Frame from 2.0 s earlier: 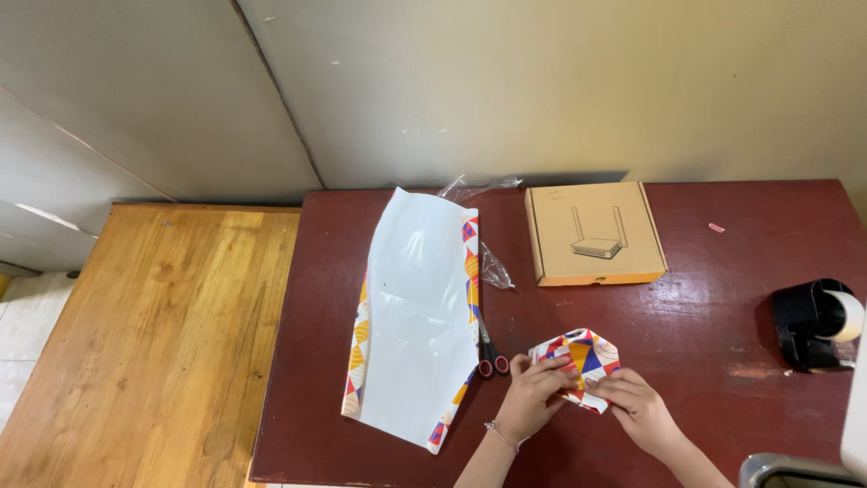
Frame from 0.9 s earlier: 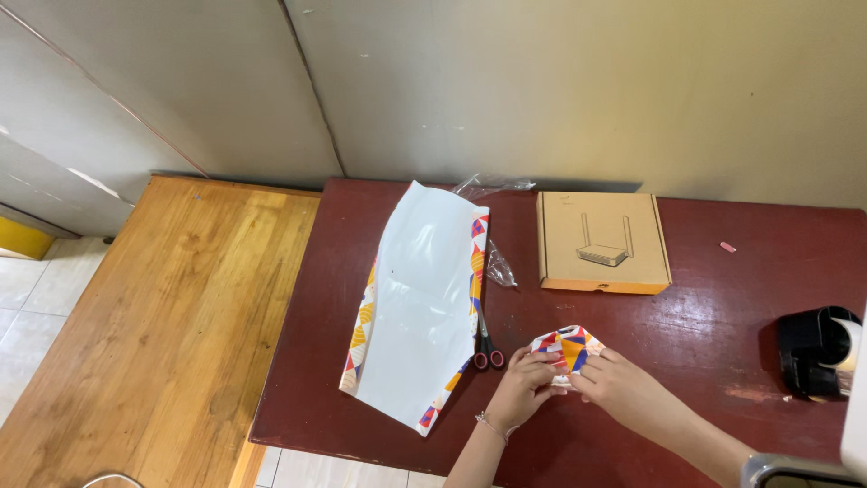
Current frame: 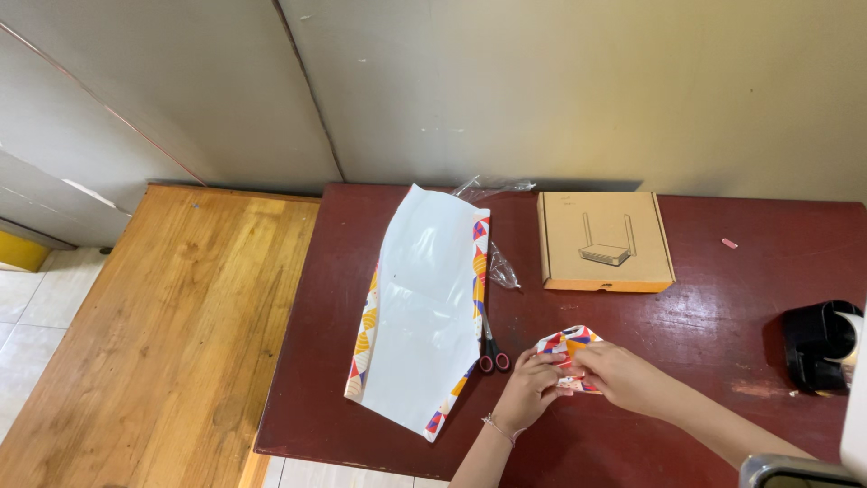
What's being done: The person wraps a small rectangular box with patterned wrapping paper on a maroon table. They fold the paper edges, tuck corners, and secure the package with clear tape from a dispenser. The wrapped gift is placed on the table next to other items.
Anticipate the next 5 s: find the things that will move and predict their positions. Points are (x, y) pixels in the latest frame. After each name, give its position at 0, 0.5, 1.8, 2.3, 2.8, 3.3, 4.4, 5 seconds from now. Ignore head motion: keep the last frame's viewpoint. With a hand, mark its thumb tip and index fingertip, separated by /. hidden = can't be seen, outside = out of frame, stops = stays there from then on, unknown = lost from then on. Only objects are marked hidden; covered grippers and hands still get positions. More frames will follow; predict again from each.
left hand: (572, 393)/(561, 387) (570, 395)/(570, 380) (555, 346)/(564, 338) (554, 346)/(561, 337) (559, 344)/(562, 340) (553, 342)/(556, 337) (556, 352)/(555, 344) (561, 351)/(556, 343)
right hand: (584, 383)/(585, 376) (612, 398)/(607, 388) (600, 352)/(583, 338) (588, 344)/(572, 333) (588, 347)/(578, 326) (603, 344)/(592, 334) (580, 348)/(572, 344) (583, 351)/(568, 338)

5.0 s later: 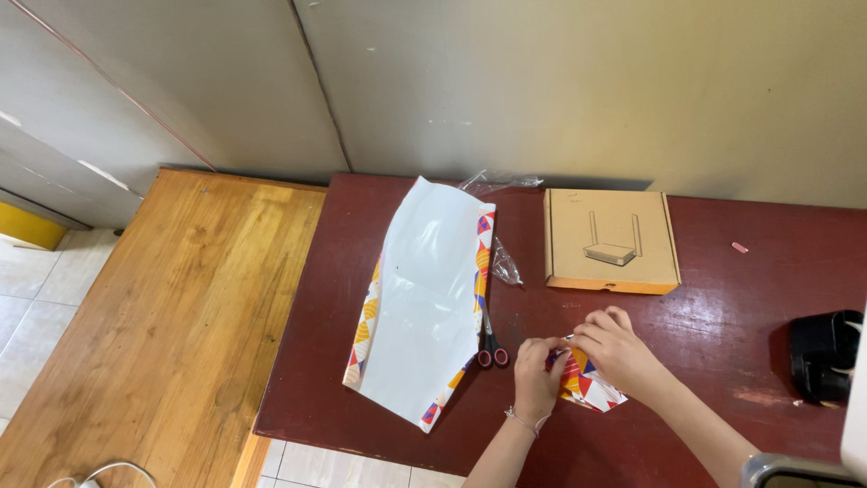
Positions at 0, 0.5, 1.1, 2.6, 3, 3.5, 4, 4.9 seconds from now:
left hand: (565, 354)/(561, 346) (569, 354)/(565, 346) (570, 354)/(567, 350) (560, 352)/(558, 344) (563, 348)/(566, 340) (557, 405)/(573, 372) (565, 405)/(574, 377) (568, 394)/(568, 390)
right hand: (588, 354)/(573, 341) (590, 354)/(575, 339) (592, 351)/(575, 337) (592, 355)/(577, 335) (591, 353)/(587, 326) (591, 414)/(574, 389) (585, 406)/(585, 385) (589, 400)/(589, 392)

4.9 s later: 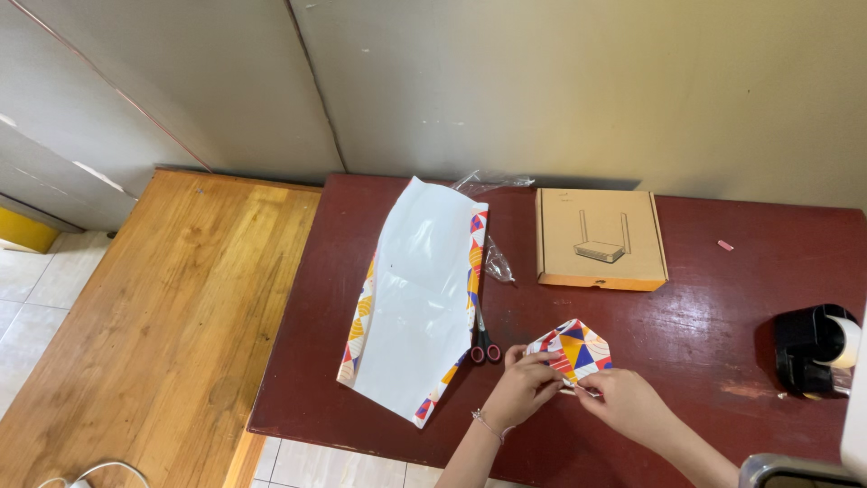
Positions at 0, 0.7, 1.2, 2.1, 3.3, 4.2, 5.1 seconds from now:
right hand: (580, 394)/(581, 387) (591, 407)/(579, 395) (588, 412)/(586, 404) (576, 392)/(572, 376) (581, 410)/(575, 398) (590, 409)/(580, 391) (579, 404)/(581, 394)

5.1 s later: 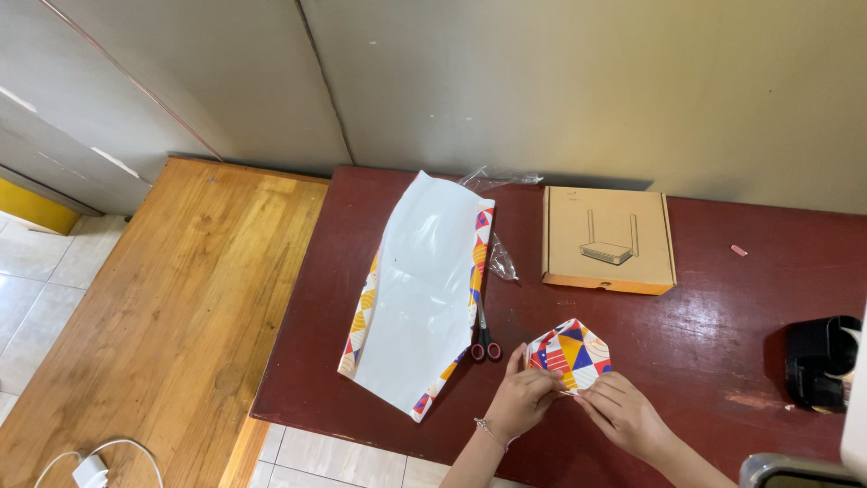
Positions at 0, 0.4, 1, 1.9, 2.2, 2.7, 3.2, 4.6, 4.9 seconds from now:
left hand: (558, 394)/(557, 392) (551, 397)/(555, 392) (558, 367)/(541, 327) (555, 366)/(561, 365) (569, 388)/(560, 370) (565, 383)/(563, 364) (565, 381)/(558, 348) (560, 371)/(527, 332) (556, 376)/(515, 334)
right hand: (580, 405)/(582, 394) (598, 401)/(589, 387) (597, 403)/(587, 391) (590, 392)/(588, 382) (586, 383)/(589, 381) (585, 370)/(589, 374) (576, 364)/(583, 360) (570, 349)/(573, 347) (570, 348)/(575, 348)

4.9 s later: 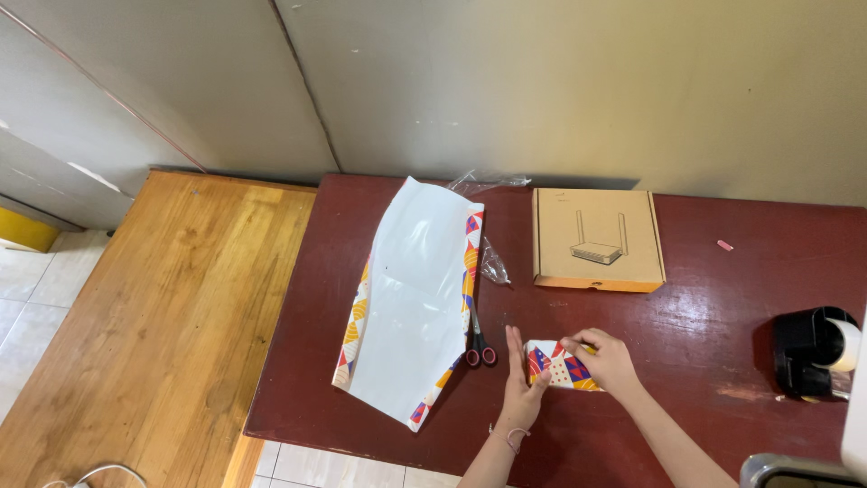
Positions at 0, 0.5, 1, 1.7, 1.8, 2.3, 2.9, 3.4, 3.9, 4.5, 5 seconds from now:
small box wrapped in patterned paper: (562, 366) (560, 357) (557, 352) (557, 356) (558, 354) (558, 341) (559, 339) (564, 340) (556, 338) stops
left hand: (551, 371)/(510, 331) (557, 372)/(522, 340) (557, 361)/(515, 326) (556, 353)/(518, 324) (556, 348)/(521, 319) (559, 339)/(557, 330) (560, 338)/(561, 333) (560, 347)/(528, 307) (556, 343)/(526, 315) (560, 360)/(538, 313) (561, 351)/(533, 310)
right hand: (565, 343)/(570, 343) (573, 335)/(577, 335) (570, 341)/(578, 335) (582, 339)/(569, 322) (582, 340)/(572, 318) (576, 375)/(585, 368) (584, 384)/(585, 373) (582, 349)/(579, 325) (567, 346)/(564, 320) (571, 352)/(563, 327) (567, 354)/(558, 321)

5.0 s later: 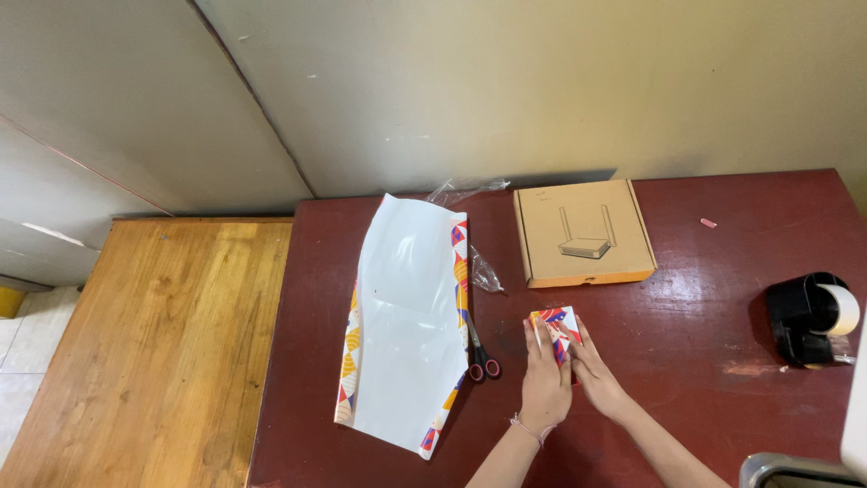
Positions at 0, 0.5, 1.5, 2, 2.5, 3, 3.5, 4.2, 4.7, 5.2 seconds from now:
left hand: (566, 357)/(535, 317) (565, 360)/(543, 314) (568, 356)/(543, 319) (568, 360)/(524, 320) (566, 381)/(524, 335) (538, 313)/(534, 298) (526, 299)/(547, 307) (563, 301)/(554, 305) (542, 296)/(543, 291) (567, 348)/(526, 323)
right hand: (573, 359)/(562, 325) (587, 337)/(573, 339) (580, 336)/(587, 349) (569, 335)/(574, 319) (567, 336)/(572, 322) (572, 333)/(574, 321) (573, 335)/(575, 323) (573, 335)/(576, 325) (574, 335)/(575, 322) (574, 331)/(577, 315)

